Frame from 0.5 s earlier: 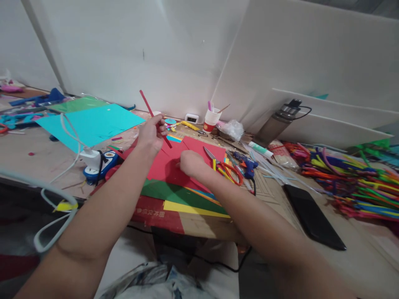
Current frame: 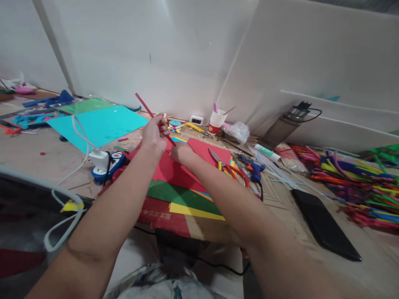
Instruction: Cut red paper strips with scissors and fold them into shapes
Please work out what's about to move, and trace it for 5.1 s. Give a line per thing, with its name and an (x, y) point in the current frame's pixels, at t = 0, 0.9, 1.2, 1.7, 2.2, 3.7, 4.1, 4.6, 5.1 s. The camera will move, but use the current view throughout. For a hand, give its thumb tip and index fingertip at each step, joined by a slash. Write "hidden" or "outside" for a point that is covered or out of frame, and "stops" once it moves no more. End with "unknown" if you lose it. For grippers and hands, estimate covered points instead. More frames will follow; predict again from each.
bunch of red paper strips: (157, 120) (195, 144) (200, 147) (197, 151) (198, 147) (202, 146) (203, 146) (203, 148) (225, 162)
left hand: (166, 114)/(161, 115) (197, 136)/(202, 139) (202, 141)/(209, 147) (205, 146)/(210, 148) (202, 139)/(210, 143) (205, 143)/(213, 147) (205, 137)/(215, 147) (210, 141)/(210, 148) (221, 169)/(220, 187)
right hand: (170, 154)/(171, 152) (202, 130)/(204, 133) (207, 131)/(208, 134) (207, 126)/(206, 136) (203, 133)/(204, 138) (207, 131)/(210, 129) (208, 130)/(211, 130) (210, 128)/(210, 130) (188, 173)/(203, 179)

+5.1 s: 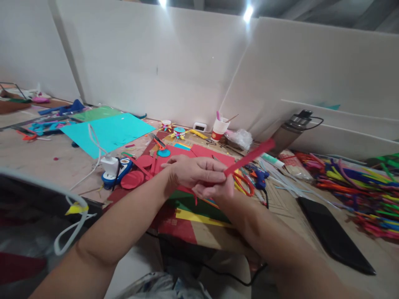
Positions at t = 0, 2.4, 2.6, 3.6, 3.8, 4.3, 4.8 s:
bunch of red paper strips: (232, 169) (201, 148) (203, 149) (205, 150) (203, 150) (215, 148) (217, 148)
left hand: (229, 176)/(228, 193) (206, 141)/(208, 143) (205, 143)/(209, 144) (210, 146)/(214, 148) (209, 145)/(212, 146) (221, 149)/(216, 159) (221, 154)/(220, 161)
right hand: (195, 179)/(210, 185) (204, 147)/(207, 154) (204, 150)/(207, 155) (204, 152)/(208, 159) (203, 154)/(205, 159) (212, 141)/(208, 150) (213, 141)/(211, 147)

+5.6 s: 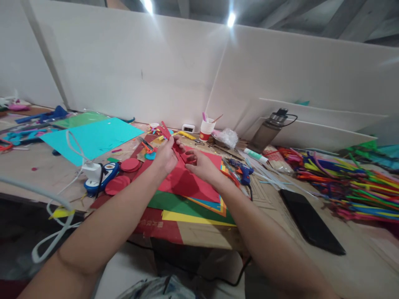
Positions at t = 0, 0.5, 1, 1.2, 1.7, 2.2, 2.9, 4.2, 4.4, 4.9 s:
bunch of red paper strips: (173, 145) (174, 146) (174, 146) (173, 145) (175, 145) (175, 144) (175, 143) (196, 158) (196, 157) (197, 152)
left hand: (173, 136)/(178, 137) (174, 135)/(177, 138) (174, 135)/(177, 138) (175, 135)/(176, 141) (179, 135)/(179, 141) (179, 136)/(179, 143) (179, 137)/(182, 141) (201, 150)/(203, 159) (203, 150)/(205, 160) (202, 150)/(205, 162)
right hand: (184, 164)/(184, 155) (187, 162)/(184, 164) (187, 163)/(184, 163) (182, 162)/(182, 160) (186, 165)/(183, 164) (185, 164)/(183, 165) (184, 161)/(187, 162) (197, 147)/(202, 152) (196, 149)/(202, 151) (199, 147)/(200, 148)

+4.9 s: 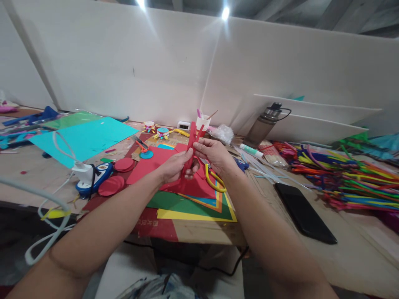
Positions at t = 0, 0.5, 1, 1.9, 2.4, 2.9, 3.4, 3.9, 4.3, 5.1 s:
bunch of red paper strips: (191, 149) (191, 154) (190, 153) (199, 149) (192, 149) (185, 156) (183, 160) (188, 152) (212, 116) (206, 114)
left hand: (196, 147)/(199, 160) (194, 147)/(201, 156) (197, 148)/(200, 164) (200, 153)/(200, 162) (192, 150)/(194, 154) (184, 152)/(186, 146) (181, 151)/(183, 145) (183, 151)/(186, 147) (190, 152)/(192, 153) (200, 159)/(199, 163)
right hand: (192, 144)/(194, 145) (193, 142)/(199, 146) (189, 142)/(194, 150) (193, 143)/(195, 148) (192, 144)/(193, 146) (188, 155)/(180, 155) (192, 163)/(176, 156) (185, 152)/(183, 154) (211, 115)/(210, 119) (207, 118)/(207, 121)

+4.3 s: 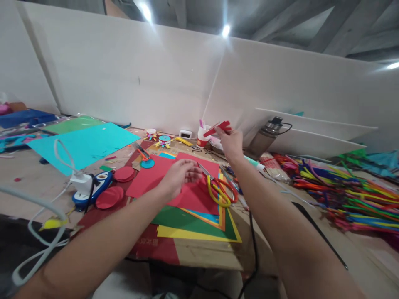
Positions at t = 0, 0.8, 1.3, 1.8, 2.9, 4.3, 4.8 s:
bunch of red paper strips: (218, 129) (210, 125) stops
single red paper strip: hidden hidden hidden hidden (187, 161) (190, 162) (176, 151)
left hand: (194, 164)/(196, 165) (205, 173)/(204, 176) (192, 162)/(193, 163) (164, 143)/(163, 142) (192, 157)/(187, 160) (198, 163)/(191, 164) (192, 160)/(187, 162)
right hand: (215, 127)/(214, 130) (209, 128)/(210, 131) (209, 131)/(213, 128) unknown

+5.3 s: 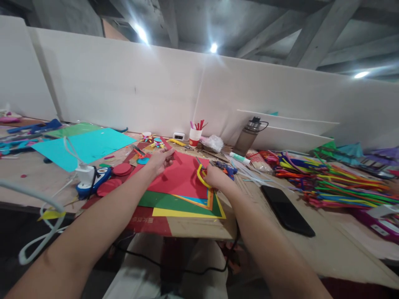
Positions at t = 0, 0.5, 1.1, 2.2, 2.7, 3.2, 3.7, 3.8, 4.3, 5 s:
single red paper strip: (167, 147) (164, 138) (160, 138) (166, 143) stops
scissors with yellow and red handles: (203, 173) (200, 159) (195, 170) (195, 168) stops
left hand: (175, 150)/(171, 151) (166, 138)/(164, 141) (162, 137)/(160, 139) (168, 143)/(167, 144) stops
right hand: (204, 177)/(204, 171) (192, 167)/(195, 153) (188, 170)/(191, 175) stops

